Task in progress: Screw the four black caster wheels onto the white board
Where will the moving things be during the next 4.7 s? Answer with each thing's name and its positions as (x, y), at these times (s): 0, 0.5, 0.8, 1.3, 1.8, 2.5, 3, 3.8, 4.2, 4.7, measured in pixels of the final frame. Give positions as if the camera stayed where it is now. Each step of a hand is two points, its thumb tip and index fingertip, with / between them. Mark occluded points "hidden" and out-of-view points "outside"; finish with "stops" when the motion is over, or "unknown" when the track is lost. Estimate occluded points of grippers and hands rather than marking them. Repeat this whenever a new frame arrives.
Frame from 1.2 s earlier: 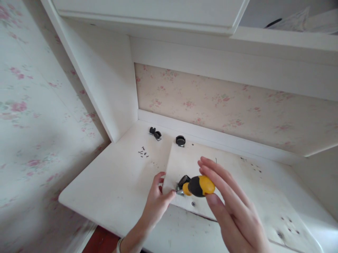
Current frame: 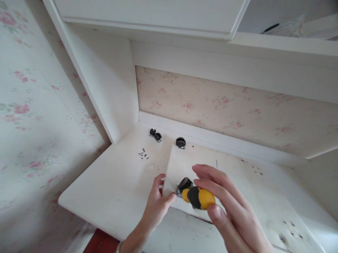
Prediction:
yellow and black screwdriver: (196, 197) (199, 187) (196, 188) (201, 192) (199, 191) (195, 188) (196, 187) (197, 187) (221, 198) (211, 187)
left hand: (175, 192)/(166, 176) (174, 192)/(166, 176) (175, 191)/(167, 176) (174, 192)/(166, 176) (175, 191)/(166, 176) (174, 192)/(166, 176) (174, 193)/(166, 176) (174, 191)/(167, 176) (176, 192)/(167, 176) (165, 182)/(161, 176)
right hand: (209, 204)/(195, 182) (202, 192)/(199, 176) (203, 195)/(196, 182) (205, 193)/(207, 184) (199, 192)/(203, 181) (203, 197)/(198, 173) (199, 193)/(200, 168) (197, 189)/(199, 169) (224, 205)/(241, 183) (212, 195)/(220, 177)

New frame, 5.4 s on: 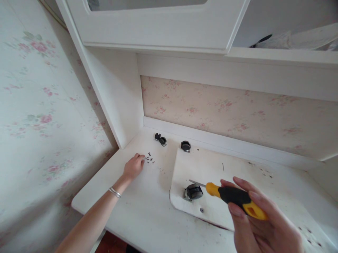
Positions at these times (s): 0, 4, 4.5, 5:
small dark screw: hidden (166, 167) (160, 165) (165, 167)
left hand: (143, 161)/(145, 158) (166, 170)/(166, 171) (160, 169)/(161, 169) (170, 172)/(169, 174)

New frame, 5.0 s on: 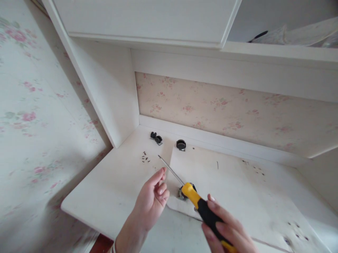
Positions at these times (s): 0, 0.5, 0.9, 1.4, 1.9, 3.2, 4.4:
yellow and black screwdriver: hidden (202, 159) (184, 160) (177, 166) (175, 169) (173, 173) (174, 172)
small dark screw: (158, 166) (164, 169) (173, 178) (170, 190) hidden hidden hidden
left hand: (163, 172)/(162, 174) (159, 188)/(161, 193) (166, 190)/(162, 182) (176, 190)/(166, 175) (177, 192)/(169, 174) (178, 190)/(170, 174) (177, 193)/(168, 174)

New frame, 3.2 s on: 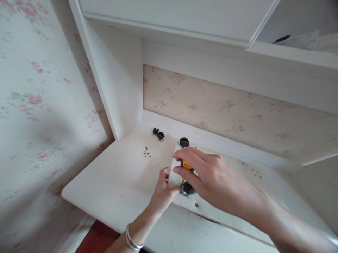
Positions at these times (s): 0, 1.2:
right hand: (182, 168)/(174, 161) (192, 162)/(188, 166)

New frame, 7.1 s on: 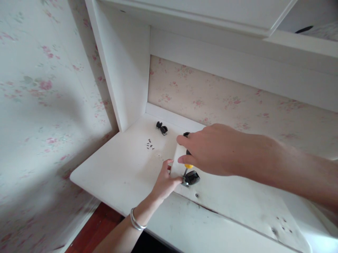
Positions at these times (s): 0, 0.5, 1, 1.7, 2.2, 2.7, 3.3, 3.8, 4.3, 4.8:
yellow and black screwdriver: (189, 164) (190, 159) (188, 162) (190, 161) (191, 159) (193, 160) (192, 159) (195, 158) stops
right hand: (186, 156)/(191, 154) (192, 160)/(190, 158) (199, 156)/(194, 157) (190, 156)/(195, 152) (190, 151)/(201, 151) (194, 155)/(201, 154) (194, 157)/(198, 154) (195, 152)/(201, 151) (197, 151)/(206, 151) (195, 154)/(196, 149)

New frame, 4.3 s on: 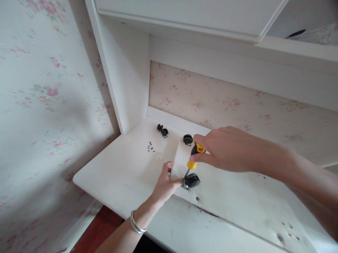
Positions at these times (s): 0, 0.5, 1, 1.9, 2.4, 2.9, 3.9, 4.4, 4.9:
yellow and black screwdriver: (193, 160) (192, 159) (193, 159) (231, 154) (239, 186) (246, 214) (249, 215) (238, 205) (244, 198)
small dark screw: hidden hidden hidden hidden hidden hidden hidden (154, 150) (158, 165)
left hand: (182, 182)/(174, 164) (182, 181)/(174, 164) (183, 181)/(174, 164) (167, 168)/(167, 169) (148, 150)/(147, 149) (150, 144)/(150, 140) (150, 141)/(151, 143) (155, 150)/(153, 150) (159, 167)/(157, 167)
right hand: (193, 153)/(203, 152) (191, 156)/(194, 151) (192, 156)/(192, 148) (243, 147)/(247, 142) unknown

